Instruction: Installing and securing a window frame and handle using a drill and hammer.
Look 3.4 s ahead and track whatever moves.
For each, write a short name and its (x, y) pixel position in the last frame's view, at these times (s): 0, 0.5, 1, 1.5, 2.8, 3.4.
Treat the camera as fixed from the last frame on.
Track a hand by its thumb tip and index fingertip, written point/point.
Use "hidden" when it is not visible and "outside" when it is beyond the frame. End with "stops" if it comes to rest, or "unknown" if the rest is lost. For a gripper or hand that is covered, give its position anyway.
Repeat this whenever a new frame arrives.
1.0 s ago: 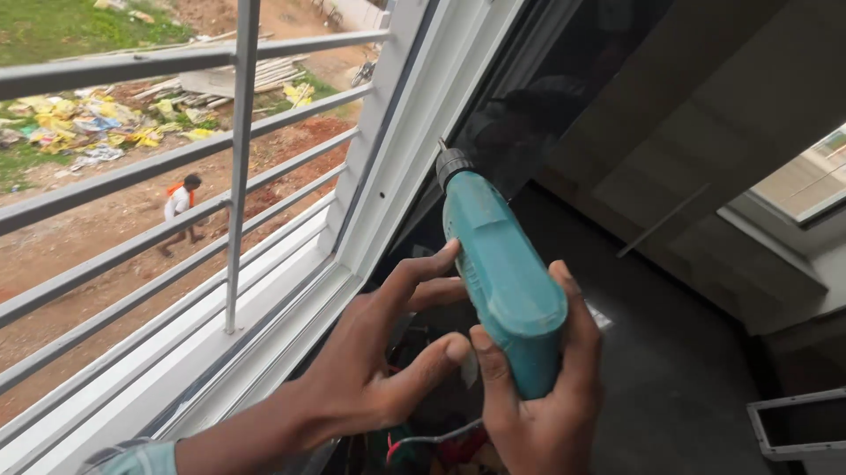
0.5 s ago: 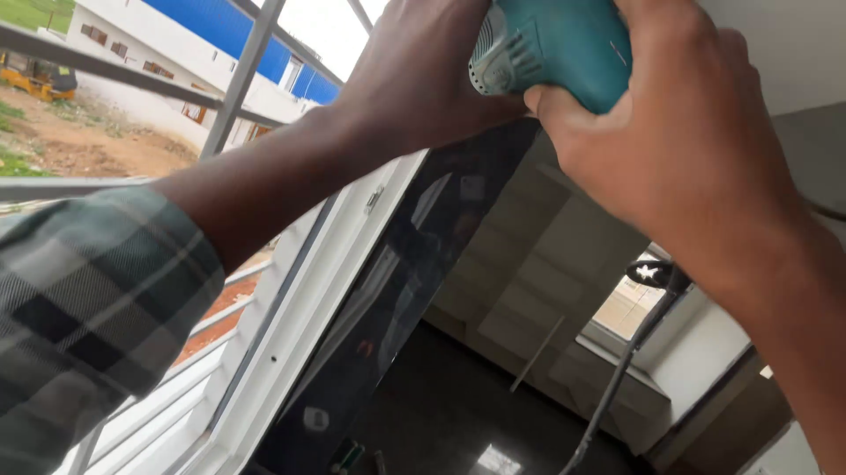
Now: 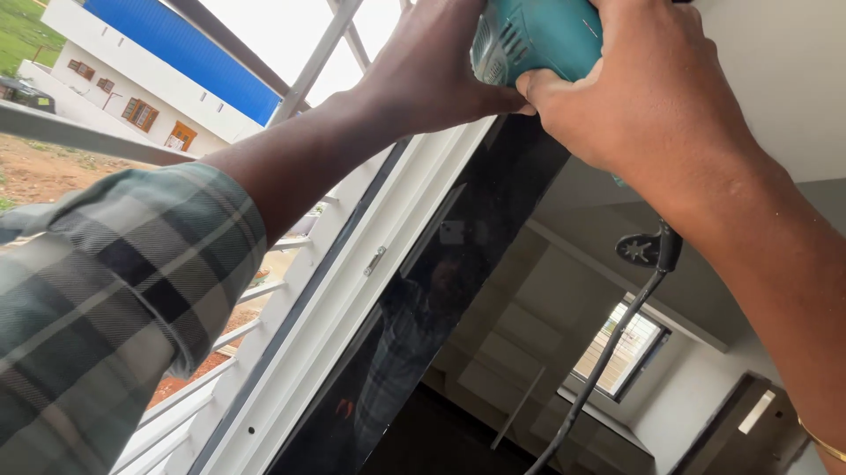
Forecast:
teal corded electric drill: (542, 40) (528, 30) (532, 29) (526, 34) (505, 31) (498, 31)
right hand: (531, 92)/(579, 2) (517, 91)/(549, 3) (516, 86)/(531, 13) (509, 83)/(526, 22) (514, 85)/(545, 21) (507, 95)/(530, 26)

